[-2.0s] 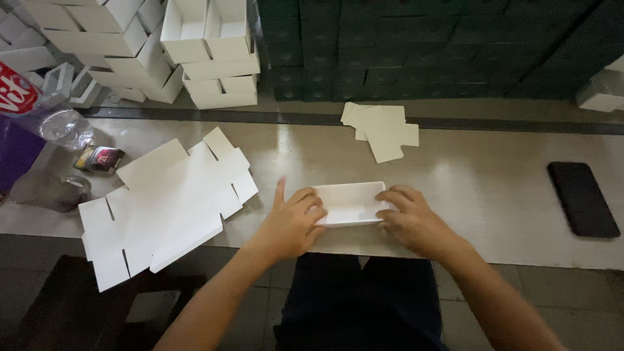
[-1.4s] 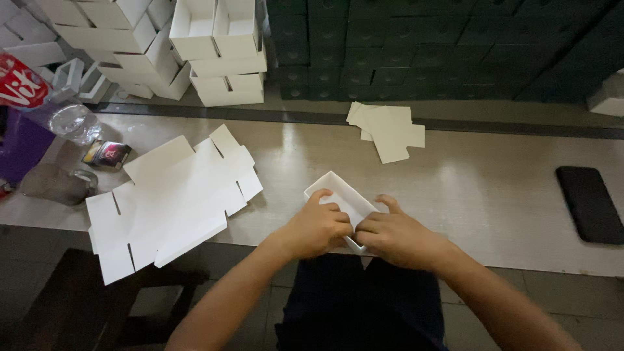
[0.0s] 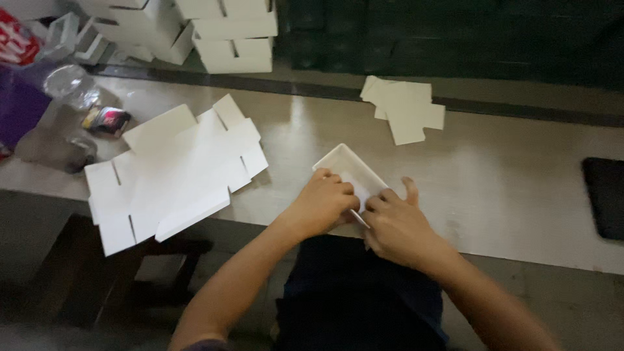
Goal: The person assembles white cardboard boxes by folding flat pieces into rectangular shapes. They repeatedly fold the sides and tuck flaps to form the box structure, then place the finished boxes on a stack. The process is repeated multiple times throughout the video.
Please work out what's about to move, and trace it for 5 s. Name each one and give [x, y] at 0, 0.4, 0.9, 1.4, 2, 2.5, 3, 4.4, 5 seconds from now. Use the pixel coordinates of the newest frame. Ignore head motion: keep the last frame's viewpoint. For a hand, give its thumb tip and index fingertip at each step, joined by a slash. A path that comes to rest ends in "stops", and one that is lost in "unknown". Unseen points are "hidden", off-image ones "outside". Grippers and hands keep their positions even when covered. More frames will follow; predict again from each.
white cardboard box: [351, 182] [346, 185] [360, 182] [377, 188] [369, 184] [371, 182] [348, 179] outside outside
rectangular white insert card: [405, 114] [405, 114] [404, 109] [387, 176] [368, 186] [360, 187] hidden hidden hidden
left hand: [351, 219]/[352, 210] [333, 215]/[327, 166] [337, 209]/[321, 152] [345, 209]/[320, 155] [345, 211]/[323, 155] [347, 210]/[329, 158] [329, 216]/[316, 197] [319, 185]/[291, 159] [324, 200]/[313, 178]
right hand: [367, 231]/[368, 222] [384, 170]/[382, 153] [419, 133]/[427, 121] [423, 160]/[416, 150] [395, 173]/[392, 163] [374, 222]/[374, 193] [384, 199]/[378, 161] outside [260, 178]/[240, 173]

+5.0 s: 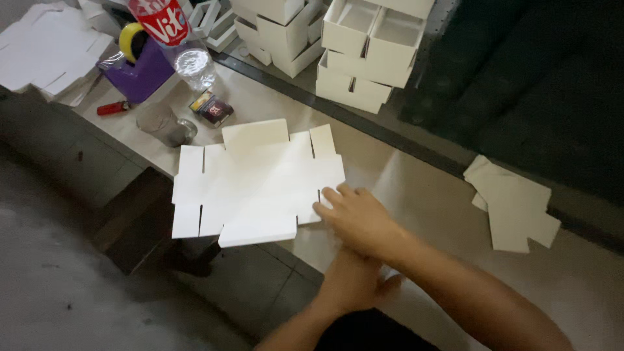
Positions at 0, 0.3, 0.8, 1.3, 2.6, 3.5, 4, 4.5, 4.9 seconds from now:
white cardboard box blank with flaps: [258, 183] [274, 198] [411, 285] [443, 297] [454, 301] [460, 309] [467, 314] [468, 319] [473, 312]
left hand: [399, 278]/[394, 247] [401, 313]/[400, 299] [315, 268]/[304, 243] [399, 302]/[393, 275] [411, 297]/[425, 290] [415, 334]/[419, 314] [415, 328]/[399, 267] [403, 310]/[418, 273] [399, 317]/[417, 275]
right hand: [338, 221]/[321, 209] [361, 206]/[348, 205] outside outside/[508, 330] [514, 350]/[511, 323] [450, 335]/[444, 323] [453, 331]/[440, 319] outside/[436, 314] [445, 320]/[447, 318]

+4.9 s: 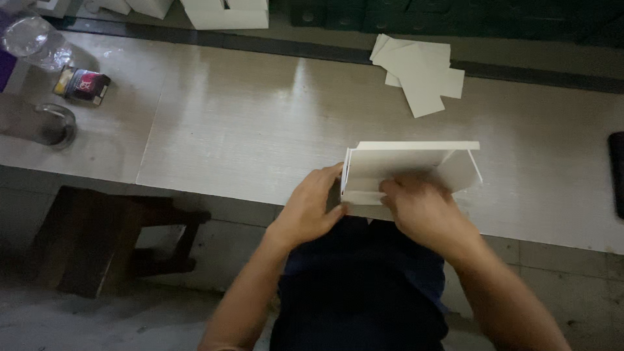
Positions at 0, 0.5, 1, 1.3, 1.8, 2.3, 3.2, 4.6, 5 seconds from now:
white cardboard box blank with flaps: [406, 177] [405, 177] [390, 147] [375, 159] [373, 161] [378, 157] [383, 153] [385, 162] [388, 158]
left hand: [345, 210]/[347, 165] [355, 191]/[348, 167] [358, 202]/[334, 151] [360, 209]/[362, 202] [381, 232]/[369, 212] [371, 209]/[363, 208] [391, 213]/[378, 209] [378, 210]/[382, 210] [393, 239]/[388, 210]
right hand: [386, 196]/[389, 194] [381, 196]/[377, 191] [367, 201]/[362, 190] [380, 210]/[383, 210] [390, 213]/[392, 214] [401, 202]/[403, 197] [413, 201]/[409, 194] [401, 221]/[409, 203] [394, 216]/[405, 195]

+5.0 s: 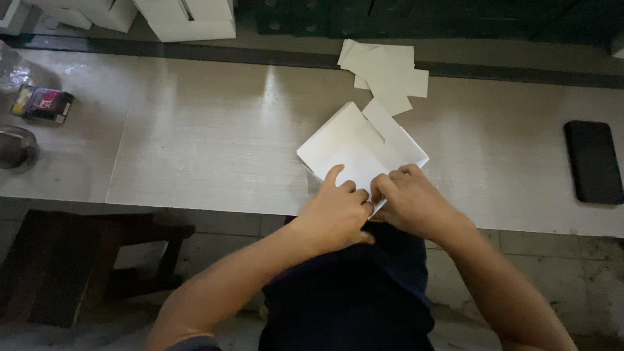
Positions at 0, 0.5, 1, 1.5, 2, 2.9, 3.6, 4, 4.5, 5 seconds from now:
white cardboard box blank with flaps: [361, 159] [347, 154] [359, 166] [366, 166] [365, 167] [378, 169] [362, 159] [362, 153] [368, 159] [371, 161]
left hand: [371, 238]/[365, 210] [358, 202]/[366, 192] [356, 215]/[351, 214] [356, 215]/[358, 208] [351, 209]/[351, 208] [353, 211]/[359, 205] [347, 205]/[348, 205] [344, 198]/[348, 192] stops
right hand: [372, 215]/[380, 194] [375, 204]/[379, 201] [384, 213]/[372, 198] [385, 217]/[377, 201] [379, 214]/[374, 206] [388, 219]/[378, 206] [382, 208]/[383, 206] [376, 206]/[364, 195] [378, 209]/[371, 202] [369, 221]/[359, 206]

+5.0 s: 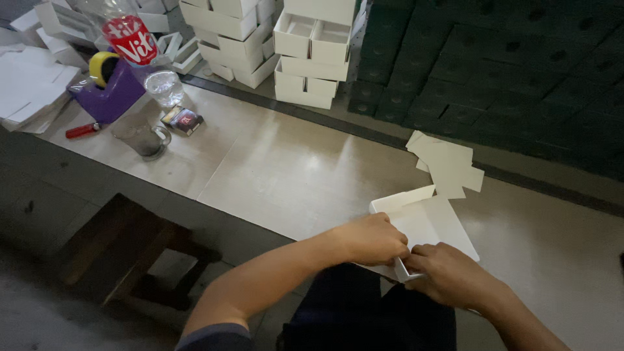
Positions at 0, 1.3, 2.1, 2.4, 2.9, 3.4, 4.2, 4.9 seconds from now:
white cardboard box blank with flaps: [422, 232] [421, 231] [416, 245] [413, 254] [408, 256] [411, 246] [415, 240] [419, 246]
left hand: [391, 259]/[395, 258] [409, 289]/[401, 261] [388, 261]/[379, 252] [379, 272]/[373, 250] [376, 275]/[375, 247] [395, 247]/[401, 244] [398, 266]/[396, 269] [386, 250]/[388, 218]
right hand: [409, 287]/[402, 270] [422, 282]/[417, 274] [448, 252]/[450, 240] [465, 261]/[444, 238] [441, 260]/[448, 249] [436, 244]/[426, 240] [403, 271]/[408, 265] [415, 260]/[404, 256]

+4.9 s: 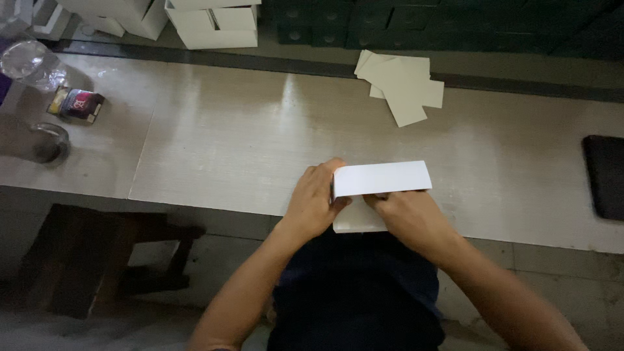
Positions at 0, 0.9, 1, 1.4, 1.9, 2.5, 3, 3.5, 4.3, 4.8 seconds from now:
white cardboard box blank with flaps: [381, 185] [377, 178] [377, 179] [377, 178] [375, 177] [371, 170] [371, 162] [378, 169] [386, 168] [386, 170]
left hand: [349, 197]/[343, 163] [343, 202]/[337, 160] [346, 196]/[337, 162] [351, 194]/[337, 161] [349, 196]/[337, 159] [341, 190]/[326, 162] [338, 200]/[340, 196] [341, 207]/[349, 202] [354, 209]/[369, 203] [356, 212]/[367, 218]
right hand: [380, 200]/[369, 198] [374, 196]/[381, 201] [364, 186]/[382, 195] [347, 231]/[360, 196] [346, 244]/[356, 192] [345, 205]/[348, 202] [354, 204]/[360, 202] [367, 210]/[369, 195] [386, 214]/[389, 196] [380, 212]/[383, 195]

